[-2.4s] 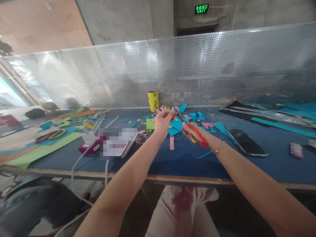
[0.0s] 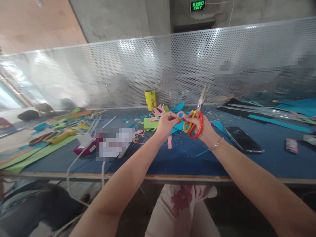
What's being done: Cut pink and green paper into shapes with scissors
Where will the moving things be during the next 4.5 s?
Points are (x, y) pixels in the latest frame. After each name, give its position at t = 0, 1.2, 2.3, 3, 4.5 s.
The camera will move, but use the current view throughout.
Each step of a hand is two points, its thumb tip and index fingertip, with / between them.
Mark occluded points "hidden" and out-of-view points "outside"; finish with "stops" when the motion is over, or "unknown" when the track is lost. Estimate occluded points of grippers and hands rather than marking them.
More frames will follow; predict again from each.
scissors with red and yellow handles: (198, 112) (192, 115) (184, 125) stops
small pink paper circle with blue center: (181, 115) (179, 115) (171, 109) stops
left hand: (182, 118)/(178, 119) (181, 119)/(178, 118) (174, 112)/(171, 113) stops
right hand: (185, 116)/(190, 117) (182, 119)/(187, 120) (176, 127)/(183, 129) (176, 125)/(184, 130) (176, 123)/(181, 131)

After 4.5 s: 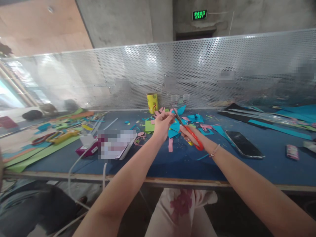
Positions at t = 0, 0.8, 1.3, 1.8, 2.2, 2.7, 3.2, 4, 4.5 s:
scissors with red and yellow handles: (186, 128) (186, 127) (186, 127) (185, 128) (185, 128) (197, 116) stops
small pink paper circle with blue center: (173, 112) (173, 112) (173, 112) (173, 112) (174, 112) (180, 117) (183, 120) stops
left hand: (175, 115)/(172, 116) (176, 115)/(173, 116) (175, 115)/(173, 116) (175, 115)/(172, 116) (176, 116)/(173, 117) (183, 121)/(178, 121) (185, 124)/(180, 125) (181, 122)/(181, 122) (186, 123)/(184, 126)

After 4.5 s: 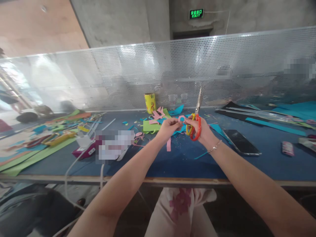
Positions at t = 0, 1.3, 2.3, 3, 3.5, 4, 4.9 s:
scissors with red and yellow handles: (197, 115) (183, 128) (182, 126) stops
small pink paper circle with blue center: (182, 119) (172, 111) stops
left hand: (183, 122)/(182, 125) (173, 113)/(173, 117) stops
right hand: (184, 119)/(188, 120) (175, 129)/(182, 132) stops

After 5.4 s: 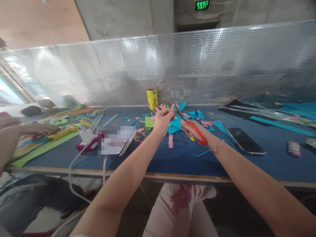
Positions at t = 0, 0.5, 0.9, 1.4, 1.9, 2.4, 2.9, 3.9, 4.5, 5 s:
scissors with red and yellow handles: (188, 122) (187, 122) (187, 122) (199, 112) (200, 113) (201, 112) (203, 111) (186, 123) stops
small pink paper circle with blue center: (174, 107) (174, 107) (174, 106) (185, 114) (185, 115) (183, 114) (185, 116) (173, 107) stops
left hand: (176, 111)/(174, 114) (175, 109)/(174, 114) (174, 109)/(173, 113) (184, 118)/(183, 121) (184, 118)/(182, 123) (182, 116)/(180, 120) (184, 119)/(182, 122) (174, 111)/(174, 112) (176, 112)/(175, 115) (177, 113)/(175, 116)
right hand: (178, 122)/(185, 130) (177, 124)/(184, 129) (178, 122)/(185, 130) (186, 116)/(189, 116) (187, 115)/(192, 117) (186, 116)/(192, 116) (188, 115)/(193, 115) (177, 123)/(185, 130) stops

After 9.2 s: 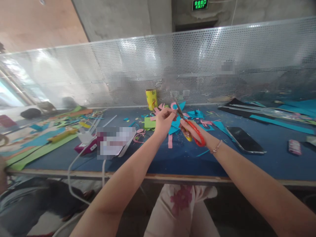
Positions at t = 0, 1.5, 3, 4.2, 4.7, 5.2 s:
scissors with red and yellow handles: (187, 121) (186, 123) (187, 122) (197, 111) (185, 123) (186, 123)
small pink paper circle with blue center: (174, 107) (172, 108) (172, 106) (184, 118) (171, 107) (172, 108)
left hand: (176, 112)/(175, 116) (173, 110)/(172, 114) (171, 108)/(171, 112) (185, 121)/(185, 122) (172, 108)/(172, 113) (174, 109)/(174, 115)
right hand: (181, 120)/(183, 130) (179, 121)/(181, 130) (179, 125)/(184, 128) (185, 117)/(189, 117) (177, 127)/(185, 128) (177, 124)/(184, 129)

